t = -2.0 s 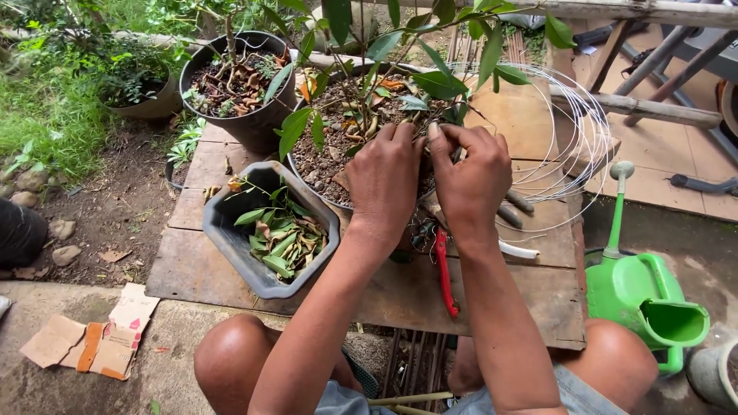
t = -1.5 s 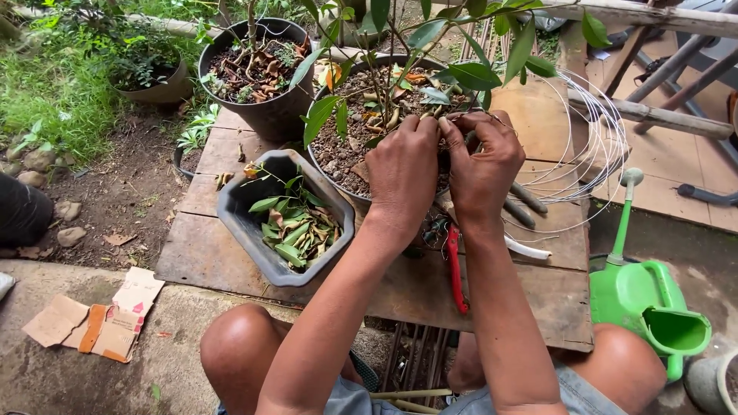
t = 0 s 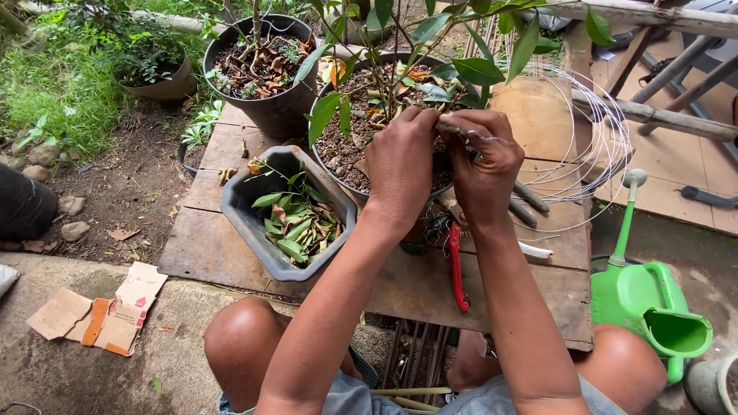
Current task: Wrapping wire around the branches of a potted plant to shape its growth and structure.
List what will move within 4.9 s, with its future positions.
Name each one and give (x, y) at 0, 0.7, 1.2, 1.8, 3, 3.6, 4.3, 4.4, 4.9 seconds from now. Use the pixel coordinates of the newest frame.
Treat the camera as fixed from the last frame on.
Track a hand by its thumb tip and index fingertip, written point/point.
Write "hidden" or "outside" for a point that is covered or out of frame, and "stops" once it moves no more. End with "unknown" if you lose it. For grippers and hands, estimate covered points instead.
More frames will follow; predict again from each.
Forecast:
thin training wire piece: (473, 133) (485, 118) (481, 120) (455, 104) (480, 110) (463, 97) (495, 98) stops
left hand: (433, 128)/(439, 121) (441, 128)/(448, 113) (446, 120)/(444, 120) (440, 125)/(439, 123) (451, 124)/(438, 127) (436, 127)/(443, 130) (446, 122)/(439, 119) (442, 127)/(442, 115) (358, 137)/(361, 153)
right hand: (443, 125)/(441, 118) (475, 157)/(484, 120) (462, 136)/(472, 103) (448, 99)/(456, 111) (473, 116)/(482, 101) (455, 103)/(474, 90) (512, 131)/(537, 76) (545, 126)/(567, 85) (523, 146)/(521, 138)

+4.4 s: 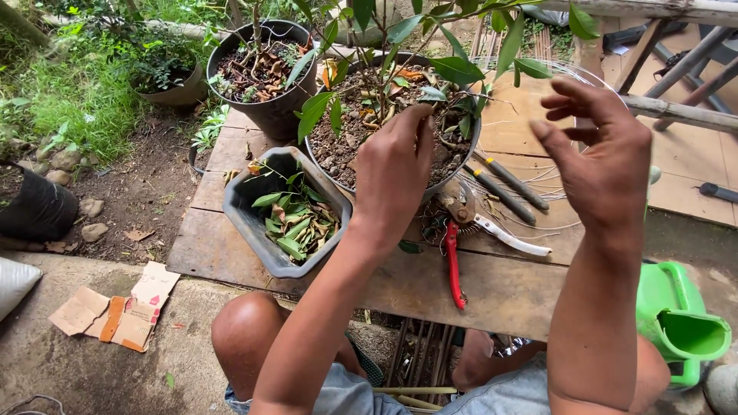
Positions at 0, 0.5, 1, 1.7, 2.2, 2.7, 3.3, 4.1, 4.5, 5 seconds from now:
thin training wire piece: (484, 98) (484, 98) (484, 98) (484, 98) (484, 98) (484, 98) (484, 98) (460, 136) (451, 116) hidden
left hand: (429, 125)/(429, 113) (342, 136)/(347, 152) (290, 129)/(281, 125) (254, 130)/(247, 121) (276, 133)/(271, 118) (282, 131)/(284, 109) (251, 82)/(271, 82) (429, 94)/(423, 88) (420, 89)/(414, 84) (352, 103)/(345, 104)
right hand: (530, 122)/(550, 80) (511, 143)/(510, 134) (501, 125)/(505, 113) (523, 103)/(522, 91) (491, 109)/(481, 114) (482, 115)/(469, 126) (468, 137)/(468, 132) (469, 146)/(471, 140) (458, 117)/(455, 113) (440, 107)/(433, 89)

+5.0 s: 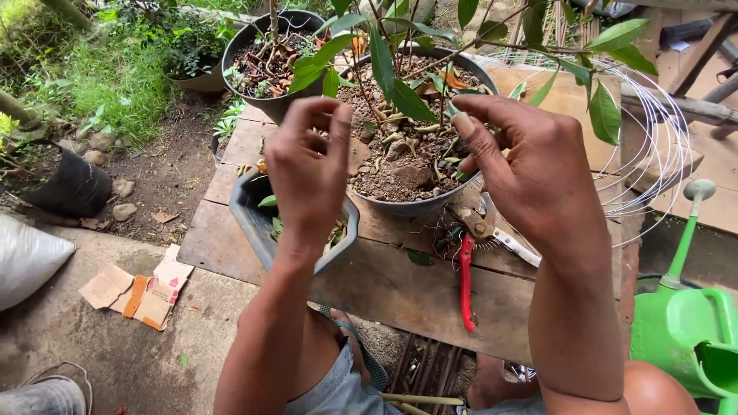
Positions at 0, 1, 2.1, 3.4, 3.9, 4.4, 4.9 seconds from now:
short kinked wire piece: hidden hidden hidden hidden hidden (433, 243) (472, 226)
left hand: (358, 113)/(353, 112) (333, 71)/(325, 65) (440, 114)/(439, 114) (330, 130)/(335, 125) (344, 139)/(346, 142) (383, 173)/(379, 173) (442, 227)/(447, 218)
right hand: (456, 122)/(452, 99) (476, 126)/(461, 99) (475, 174)/(473, 136) (601, 278)/(578, 238) (468, 259)/(446, 245) (440, 236)/(439, 233) (497, 211)/(502, 208)

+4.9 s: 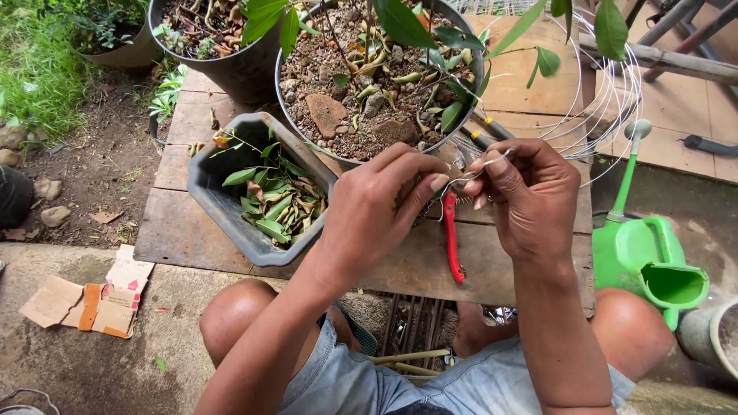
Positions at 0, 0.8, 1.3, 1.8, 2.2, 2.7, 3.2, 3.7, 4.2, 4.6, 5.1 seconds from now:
short kinked wire piece: (467, 175) (434, 171) (433, 174) (431, 171) (432, 174) (437, 166) (438, 158) (437, 170) (446, 175) (448, 153) (477, 169)
left hand: (441, 178)/(443, 169) (435, 166)/(431, 171) (432, 166)/(438, 171) (429, 163)/(441, 172) (435, 161)/(445, 169) (418, 138)/(431, 145) (432, 144)/(436, 137) (430, 153)/(432, 151) (452, 177)/(454, 177) (407, 146)/(431, 192) (429, 182)/(398, 221)
right hand: (490, 158)/(492, 154) (453, 147)/(454, 138) (449, 162)/(451, 139) (450, 158)/(448, 137) (454, 163)/(452, 137) (457, 156)/(456, 118) (456, 179)/(457, 159) (450, 198)/(449, 171) (460, 197)/(448, 182) (486, 171)/(484, 147) (532, 164)/(535, 131)

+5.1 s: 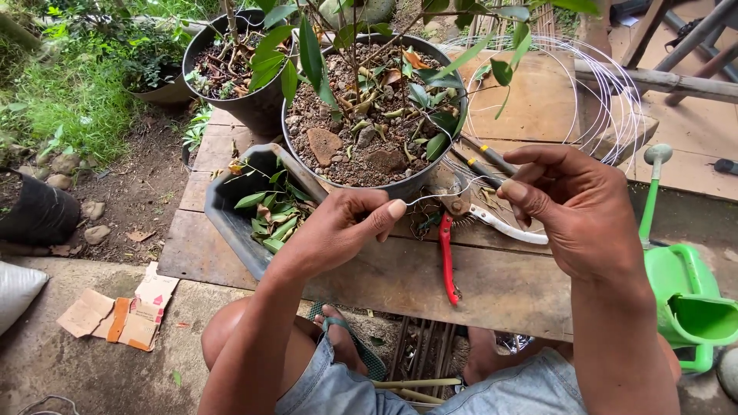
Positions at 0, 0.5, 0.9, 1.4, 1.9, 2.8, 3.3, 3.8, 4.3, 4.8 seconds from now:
short kinked wire piece: (450, 194) (440, 197) (448, 193) (462, 208) (473, 212) (451, 207) (473, 213) (471, 214) (462, 208) (465, 206)
left hand: (403, 205)/(378, 241) (402, 203)/(417, 207) (440, 197)/(458, 207) (456, 217)/(471, 214) (473, 220)/(488, 232) (468, 209)/(448, 230) (483, 213)/(443, 241) (467, 210)/(439, 249) (455, 207)/(431, 256) (468, 199)/(464, 233)
right hand: (502, 190)/(506, 159) (484, 199)/(488, 171) (462, 212)/(468, 185) (473, 217)/(472, 207) (497, 182)/(487, 195) (473, 191)/(481, 185) (479, 193)/(495, 194) (486, 210)/(478, 201) (479, 218)/(467, 195) (475, 188)/(485, 176)

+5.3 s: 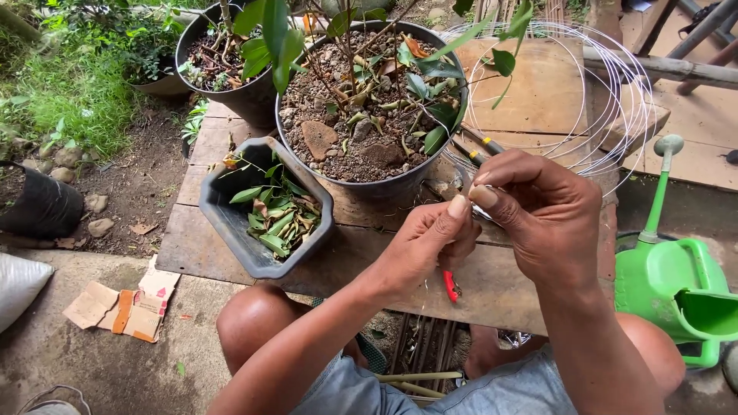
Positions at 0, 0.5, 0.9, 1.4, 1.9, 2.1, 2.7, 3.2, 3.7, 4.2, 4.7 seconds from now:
short kinked wire piece: (461, 207) (474, 210) (469, 212) (465, 229) (452, 218) (451, 218) (458, 206) (456, 194) (452, 192) (459, 194) (468, 198)
left hand: (460, 204)/(445, 240) (473, 212)/(441, 245) (466, 208)/(432, 240) (463, 220)/(429, 258) (456, 205)/(426, 243) (456, 205)/(431, 244) (461, 209)/(438, 244) (446, 195)/(469, 222) (452, 198)/(453, 233) (459, 201)/(458, 236) (464, 208)/(480, 239)
right hand: (474, 192)/(483, 185) (490, 201)/(493, 199) (484, 205)/(483, 198) (486, 203)/(484, 202) (481, 197)/(469, 187) (470, 198)/(467, 203) (467, 197)/(468, 198) (473, 175)/(473, 174) (463, 187)/(472, 175) (465, 187)/(475, 179) (482, 190)/(491, 179)

